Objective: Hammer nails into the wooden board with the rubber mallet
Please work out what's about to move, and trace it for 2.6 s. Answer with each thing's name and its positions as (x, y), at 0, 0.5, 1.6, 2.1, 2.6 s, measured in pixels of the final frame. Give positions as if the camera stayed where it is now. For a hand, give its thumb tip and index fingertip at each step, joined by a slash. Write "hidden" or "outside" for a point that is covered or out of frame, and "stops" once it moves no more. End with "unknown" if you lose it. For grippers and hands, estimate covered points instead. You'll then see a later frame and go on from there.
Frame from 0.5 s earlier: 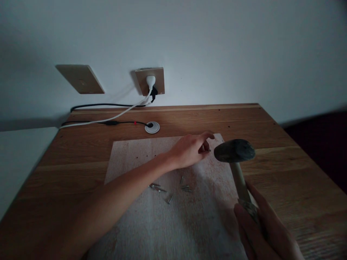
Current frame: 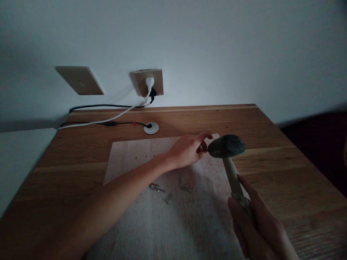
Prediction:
rubber mallet: (231, 170) (238, 177) stops
left hand: (204, 151)/(213, 141) (204, 151)/(212, 139) (193, 146)/(196, 149) (194, 148)/(196, 152) (194, 149)/(193, 154)
right hand: (231, 195)/(232, 178) (238, 198)/(239, 182) (237, 196)/(238, 184) (238, 196)/(238, 184) (238, 199)/(238, 184)

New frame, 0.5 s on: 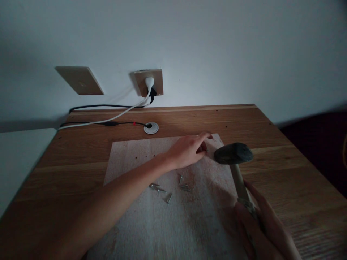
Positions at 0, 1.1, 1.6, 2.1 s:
left hand: (203, 152)/(212, 139) (193, 147)/(196, 149) (194, 148)/(196, 152) (194, 149)/(193, 155)

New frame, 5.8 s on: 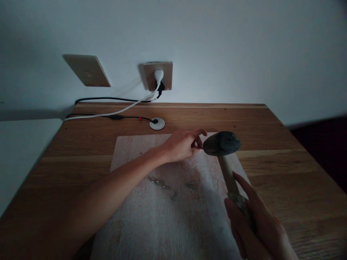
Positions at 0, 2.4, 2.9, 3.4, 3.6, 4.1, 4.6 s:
rubber mallet: (227, 169) (231, 179) (227, 179) (224, 180) (222, 180) (217, 167) (210, 167)
small metal nail: hidden (195, 157) (191, 148) stops
left hand: (195, 148)/(208, 138) (193, 160)/(197, 162) (188, 149)/(190, 150) (185, 149)/(190, 151) (185, 150)/(189, 151) (188, 150)/(195, 138) (187, 151)/(195, 137)
right hand: (229, 196)/(227, 176) (241, 221)/(233, 186) (239, 209)/(230, 187) (234, 211)/(228, 186) (234, 211)/(227, 187) (221, 195)/(218, 172) (215, 194)/(213, 173)

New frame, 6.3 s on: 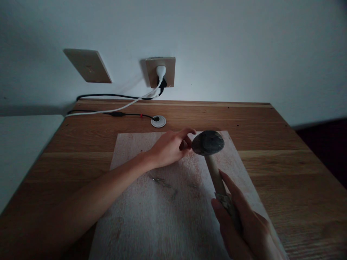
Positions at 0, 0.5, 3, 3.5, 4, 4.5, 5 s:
rubber mallet: (214, 169) (219, 169) hidden hidden (214, 172) (201, 165) (201, 165)
left hand: (187, 148)/(196, 137) (190, 151)/(197, 136) (179, 146)/(180, 147) (180, 148)/(180, 149) (179, 148)/(180, 144) (179, 150)/(179, 140) (178, 149)/(180, 139)

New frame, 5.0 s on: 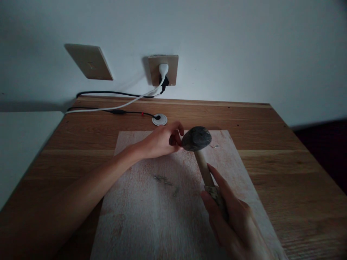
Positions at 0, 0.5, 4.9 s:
left hand: (180, 148)/(182, 137) (179, 148)/(182, 139) (166, 149)/(172, 141)

